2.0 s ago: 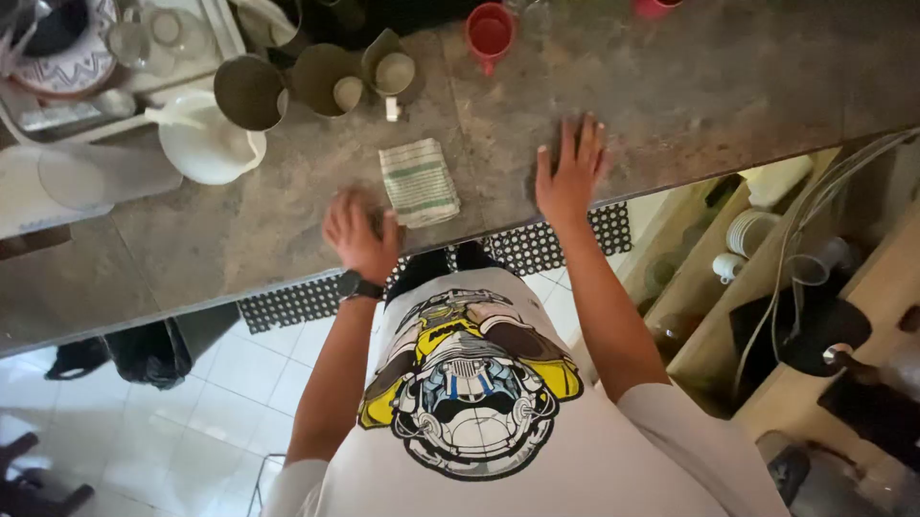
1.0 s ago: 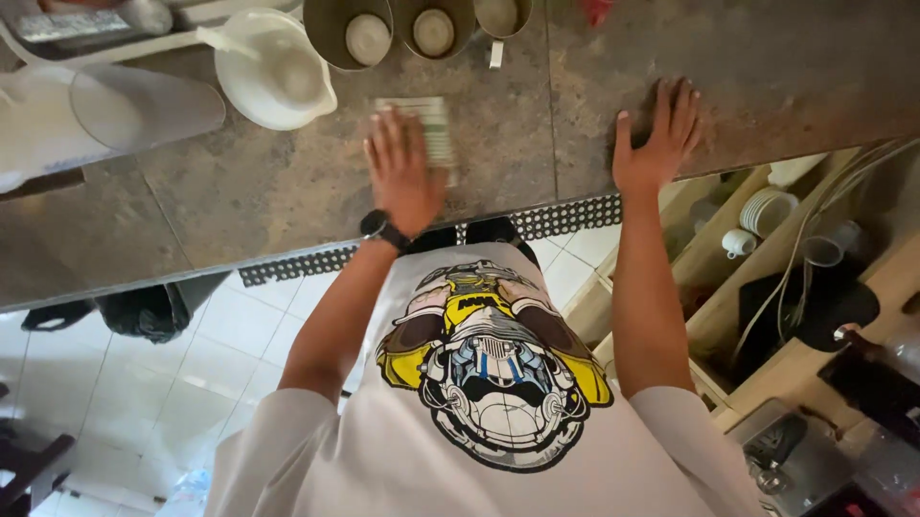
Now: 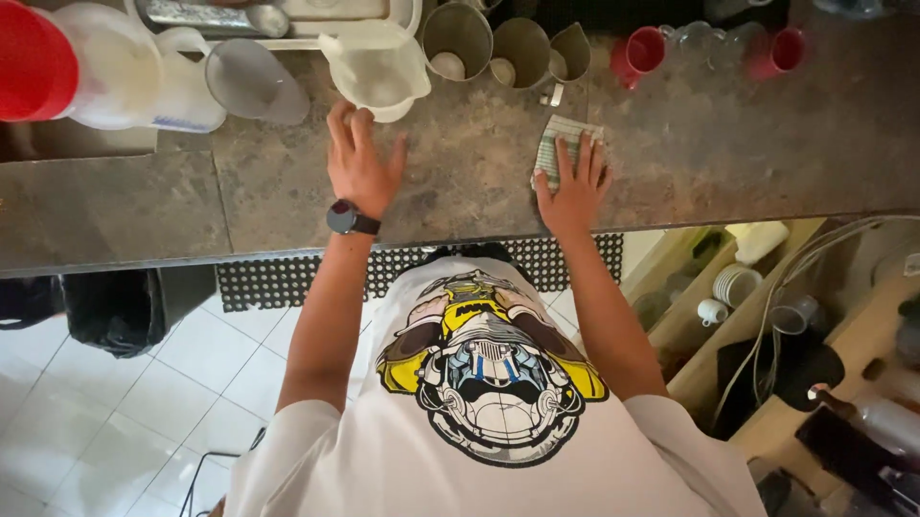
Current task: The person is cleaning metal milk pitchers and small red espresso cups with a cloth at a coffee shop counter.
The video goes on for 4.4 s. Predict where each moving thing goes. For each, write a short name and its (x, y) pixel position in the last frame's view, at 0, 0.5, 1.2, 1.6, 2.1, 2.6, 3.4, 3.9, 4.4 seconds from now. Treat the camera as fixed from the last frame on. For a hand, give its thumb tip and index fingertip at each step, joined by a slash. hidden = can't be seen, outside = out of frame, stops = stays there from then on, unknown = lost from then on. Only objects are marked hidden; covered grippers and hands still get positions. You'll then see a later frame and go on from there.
white plastic jug with spoon: (378, 68) (366, 73) (344, 89) stops
left hand: (402, 137)/(373, 116) (379, 119)/(359, 112) (336, 136)/(293, 124) (298, 107)/(233, 91) (286, 141)/(232, 139) (326, 128)/(330, 143) (507, 206)/(497, 197) (468, 195)/(456, 191) (463, 133)/(444, 102)
right hand: (537, 167)/(556, 136) (537, 166)/(558, 137) (538, 168)/(558, 137) (541, 166)/(561, 134) (538, 167)/(559, 137) (538, 172)/(559, 140) (458, 273)/(432, 210) (431, 233)/(430, 221) (530, 168)/(570, 133)

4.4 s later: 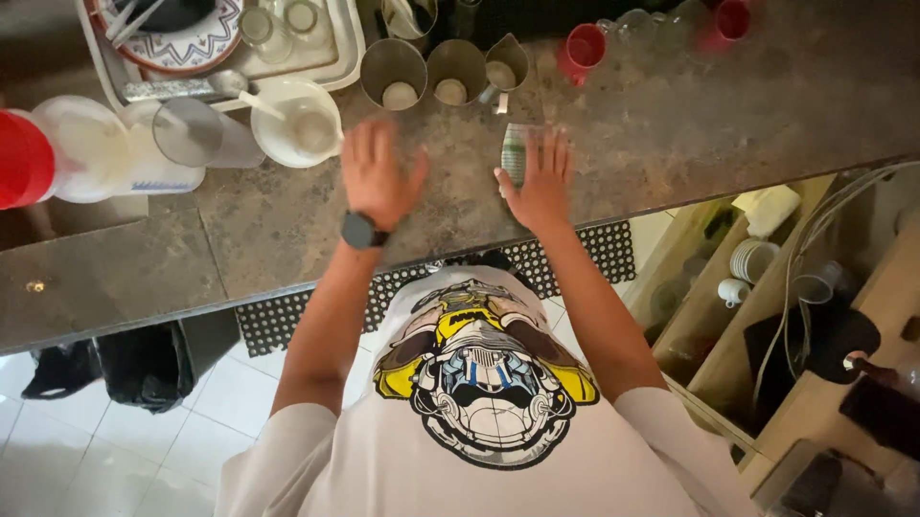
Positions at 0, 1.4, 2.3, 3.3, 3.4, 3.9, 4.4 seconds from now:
green and white checked cloth: (529, 155) (478, 222) (502, 277) (589, 213) (594, 203) (591, 206) (618, 151)
large steel tumbler: (394, 75) (438, 219) (481, 226) (561, 190) (567, 182) (595, 161) (635, 123)
left hand: (421, 147)/(397, 122) (446, 208)/(416, 167) (481, 259)/(452, 166) (534, 179)/(528, 137) (544, 178)/(532, 133) (627, 178)/(634, 118) (647, 153)/(642, 90)
right hand: (495, 170)/(527, 131) (469, 233)/(473, 186) (511, 201)/(473, 206) (588, 222)/(601, 178) (596, 208)/(601, 168) (614, 166)/(577, 145) (649, 149)/(611, 96)

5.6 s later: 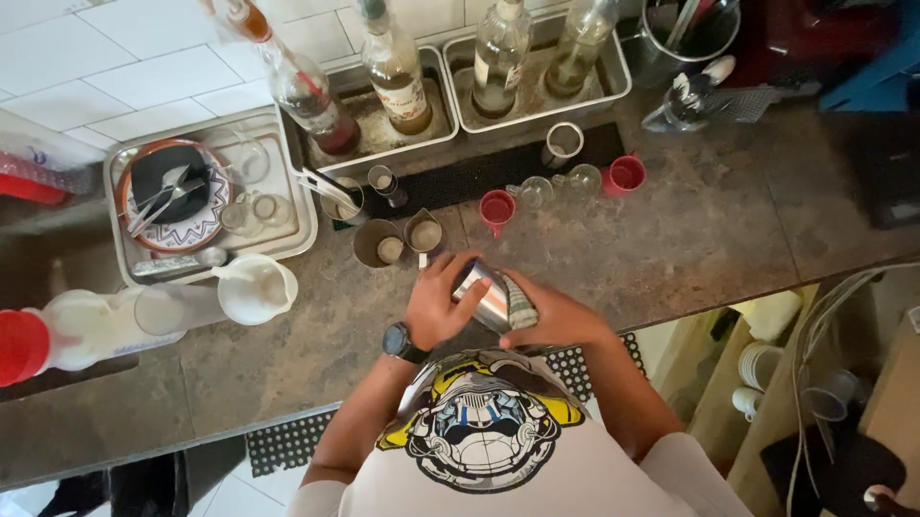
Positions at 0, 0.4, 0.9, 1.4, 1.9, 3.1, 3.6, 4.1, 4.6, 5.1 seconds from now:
green and white checked cloth: (519, 307) (511, 289) (534, 306) (525, 298) (539, 288) (520, 323) (513, 317) (503, 320) (532, 327) (480, 342)
large steel tumbler: (486, 296) (495, 283) (491, 291) (491, 281) (494, 287) (505, 297) (482, 319) (476, 353) (489, 353) (472, 347)
left hand: (488, 285)/(483, 256) (513, 297)/(491, 262) (497, 325)/(492, 245) (483, 297)/(468, 250) (463, 264)/(443, 259) (500, 340)/(493, 288) (468, 307)/(477, 309) (465, 344)/(472, 300) (489, 438)/(482, 318) (458, 380)/(456, 313)
right hand: (492, 348)/(492, 269) (487, 330)/(489, 257) (529, 324)/(508, 298) (531, 274)/(513, 267) (495, 314)/(535, 262) (549, 276)/(523, 286) (498, 316)/(508, 274) (496, 325)/(480, 289) (517, 303)/(503, 307) (491, 310)/(480, 312)

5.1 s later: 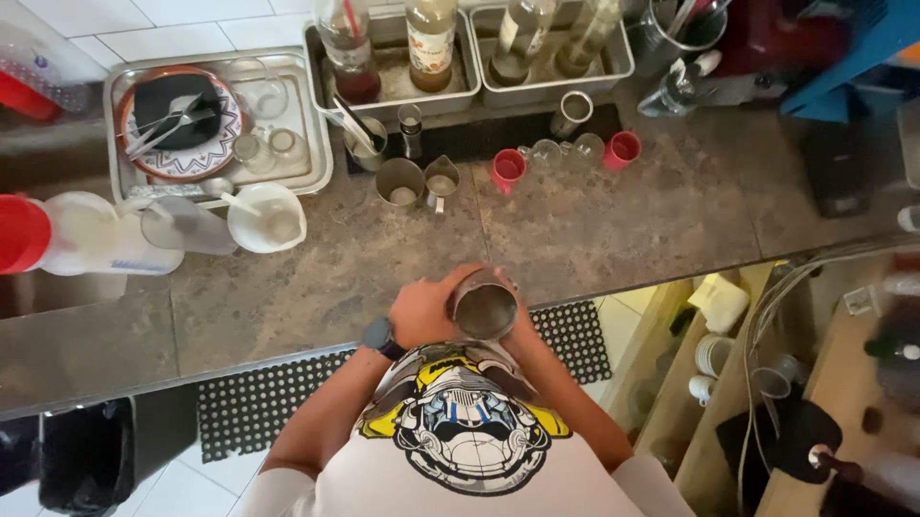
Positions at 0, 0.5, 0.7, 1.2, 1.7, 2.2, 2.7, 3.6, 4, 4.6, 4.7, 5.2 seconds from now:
green and white checked cloth: (496, 297) (438, 302) (433, 293) (422, 287) (457, 306) (469, 342) (463, 313) (486, 280) stops
large steel tumbler: (484, 306) (395, 268) (390, 277) (385, 277) (414, 302) (434, 314) (419, 278) (338, 184) (341, 177) (349, 172) stops
smaller steel tumbler: (400, 182) (400, 182) (400, 182) (400, 182) (400, 182) (400, 182) (400, 182) (400, 182) (400, 182) (400, 182) (400, 182) (424, 174)
left hand: (478, 326)/(480, 263) (412, 285)/(402, 284) (410, 312)/(406, 285) (411, 317)/(360, 257) (407, 297)/(377, 256) (421, 310)/(411, 296) (404, 294)/(395, 241) (364, 201)/(312, 161) (368, 192)/(316, 154) (393, 199)/(330, 144) (415, 213)/(384, 149) (433, 196)/(418, 136)
right hand: (499, 278)/(485, 283) (416, 311)/(426, 262) (400, 307)/(419, 246) (394, 286)/(411, 243) (409, 306)/(441, 301) (441, 328)/(442, 325) (441, 293)/(441, 300) (494, 260)/(489, 263) (496, 262)/(494, 264) (496, 259)/(488, 261) (494, 258)/(486, 261) (460, 303)/(480, 259)

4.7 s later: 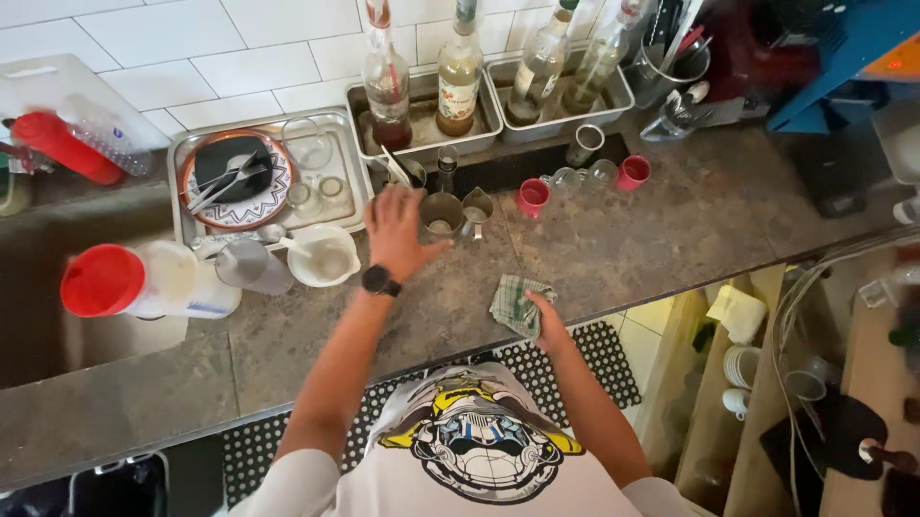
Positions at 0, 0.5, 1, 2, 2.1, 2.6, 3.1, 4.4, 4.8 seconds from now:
green and white checked cloth: (519, 304) (521, 303) (498, 316) (474, 353) (477, 352) (528, 328) (547, 335) (516, 342) (510, 340)
smaller steel tumbler: (441, 215) (454, 211) (465, 291) (438, 311) (440, 309) (488, 311) (516, 316) (497, 336) (489, 342)
left hand: (451, 247)/(422, 190) (463, 231)/(448, 178) (488, 308)/(450, 253) (432, 325)/(402, 272) (460, 325)/(411, 269) (479, 295)/(466, 295) (515, 328)/(509, 277) (519, 334)/(518, 301) (513, 335)/(502, 291)
right hand: (523, 286)/(514, 290) (495, 332)/(509, 288) (486, 308)/(478, 291) (482, 313)/(451, 319) (470, 303)/(455, 320) (491, 330)/(519, 294) (552, 310)/(524, 311) (492, 379)/(483, 318) (484, 375)/(478, 331)

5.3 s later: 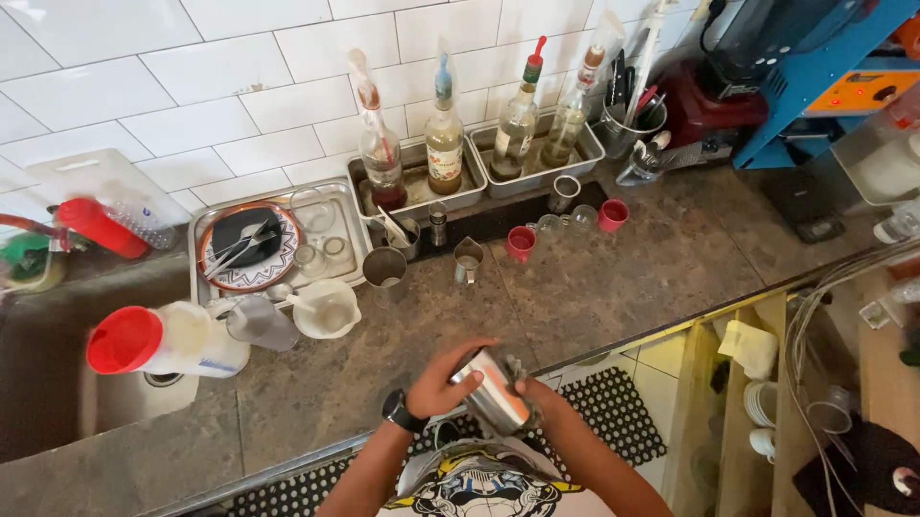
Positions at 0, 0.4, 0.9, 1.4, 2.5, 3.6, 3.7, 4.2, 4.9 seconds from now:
green and white checked cloth: (523, 391) (519, 404) (511, 388) (540, 403) (490, 379) (511, 374) (510, 370) (512, 355) (569, 347)
smaller steel tumbler: (492, 391) (489, 391) (492, 376) (515, 404) (462, 373) (488, 363) (489, 359) (491, 344) (544, 339)
left hand: (479, 373)/(492, 344) (484, 377)/(476, 353) (505, 379)/(496, 352) (521, 412)/(520, 367) (459, 357)/(455, 349) (491, 352)/(488, 337) (494, 346)/(487, 332) (498, 330)/(489, 323) (545, 325)/(538, 303)
right hand: (506, 402)/(492, 382) (484, 446)/(494, 386) (487, 431)/(484, 359) (539, 430)/(519, 407) (465, 396)/(467, 346) (482, 404)/(493, 350) (482, 397)/(491, 340) (493, 376)/(511, 309) (556, 351)/(544, 332)

